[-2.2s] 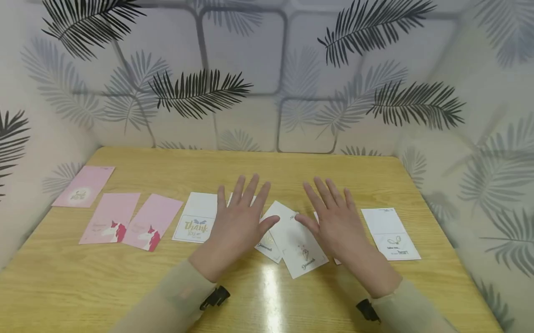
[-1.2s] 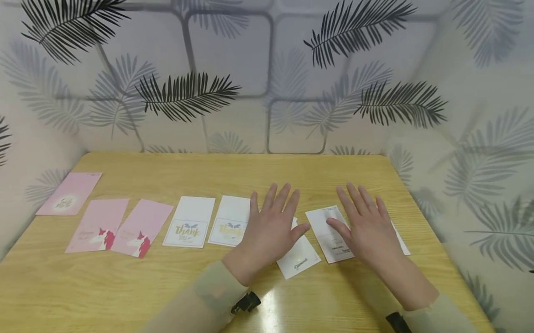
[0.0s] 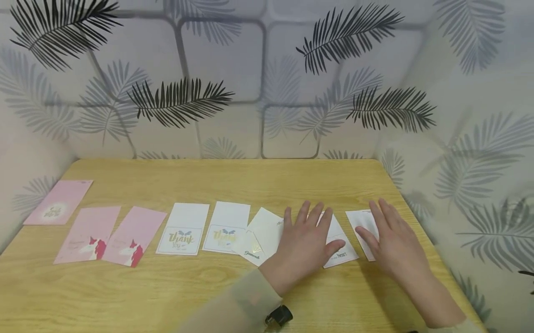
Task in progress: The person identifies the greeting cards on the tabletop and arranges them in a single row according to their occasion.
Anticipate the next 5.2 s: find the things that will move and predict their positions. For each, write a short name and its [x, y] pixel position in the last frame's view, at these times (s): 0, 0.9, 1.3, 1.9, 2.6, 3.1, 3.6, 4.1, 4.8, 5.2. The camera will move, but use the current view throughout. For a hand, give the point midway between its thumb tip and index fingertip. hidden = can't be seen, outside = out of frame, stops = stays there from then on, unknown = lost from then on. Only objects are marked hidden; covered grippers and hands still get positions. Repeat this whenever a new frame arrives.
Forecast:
left hand: [332, 220] [354, 231] [358, 236] [360, 241] [357, 247] [357, 250] [357, 250] [357, 249] [357, 249] [361, 252]
right hand: [358, 211] [378, 218] [379, 220] [382, 223] [384, 229] [383, 236] [383, 236] [386, 237] [387, 241] [392, 241]

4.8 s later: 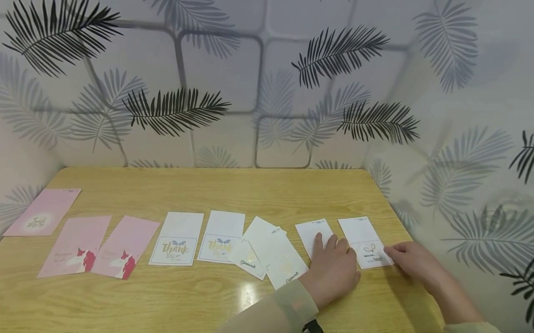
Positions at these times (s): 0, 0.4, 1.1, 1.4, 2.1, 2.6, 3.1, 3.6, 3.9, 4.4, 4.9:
white greeting card with gold heart: [365, 241] [365, 241] [365, 242] [365, 241] [366, 241] [365, 240] [369, 227] [362, 207] [360, 202] [361, 199] [362, 198]
left hand: [350, 256] [354, 259] [356, 268] [355, 269] [354, 268] [356, 265] [356, 235] [348, 218] [346, 213] [349, 210] [351, 208]
right hand: [379, 247] [383, 247] [379, 247] [379, 247] [382, 245] [383, 246] [385, 234] [376, 218] [372, 213] [373, 208] [374, 207]

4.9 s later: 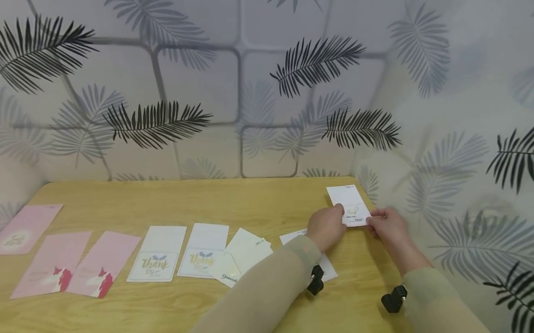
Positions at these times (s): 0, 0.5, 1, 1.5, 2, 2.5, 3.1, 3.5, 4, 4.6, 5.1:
left hand: [338, 216] [337, 217] [337, 218] [336, 219] [336, 220] [337, 218] [329, 208] [313, 208] [291, 218] [284, 225] [284, 235]
right hand: [362, 214] [362, 215] [361, 217] [362, 216] [361, 217] [362, 216] [363, 216] [356, 215] [335, 219] [320, 223] [315, 227]

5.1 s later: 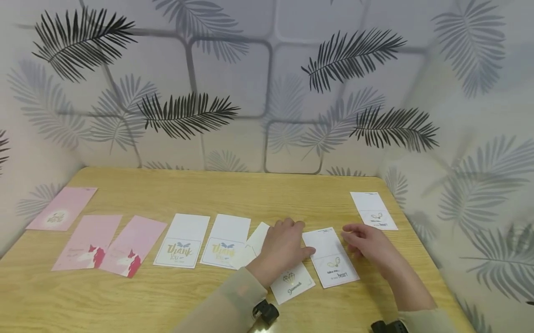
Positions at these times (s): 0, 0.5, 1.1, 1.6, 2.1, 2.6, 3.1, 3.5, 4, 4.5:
left hand: [306, 233] [306, 239] [304, 239] [304, 240] [305, 241] [307, 237] [308, 230] [308, 233] [308, 228] [306, 220]
right hand: [338, 227] [337, 231] [340, 236] stops

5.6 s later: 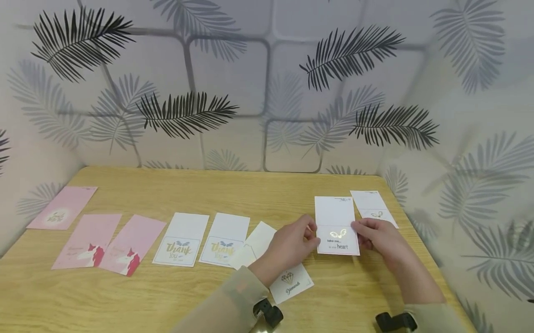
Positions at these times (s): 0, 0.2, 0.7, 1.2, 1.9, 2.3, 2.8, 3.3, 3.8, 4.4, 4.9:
white greeting card with gold heart: [336, 225] [336, 222] [337, 210] [342, 208] [344, 206] [342, 206] stops
left hand: [314, 230] [316, 229] [319, 217] [325, 213] stops
right hand: [345, 222] [345, 219] [349, 213] [353, 209] [356, 209] [356, 211] [355, 213] [354, 215] stops

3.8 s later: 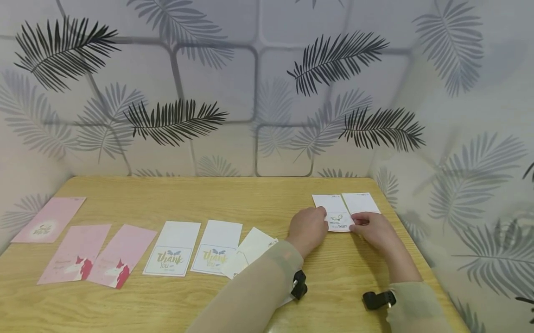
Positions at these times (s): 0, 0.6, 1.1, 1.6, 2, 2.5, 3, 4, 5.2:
left hand: [320, 216] [319, 217] [319, 216] [319, 215] [321, 216] [321, 218] [322, 218] [290, 208] [253, 244]
right hand: [346, 218] [346, 219] [345, 220] [345, 219] [347, 220] [347, 220] [347, 218] [338, 211] [280, 237]

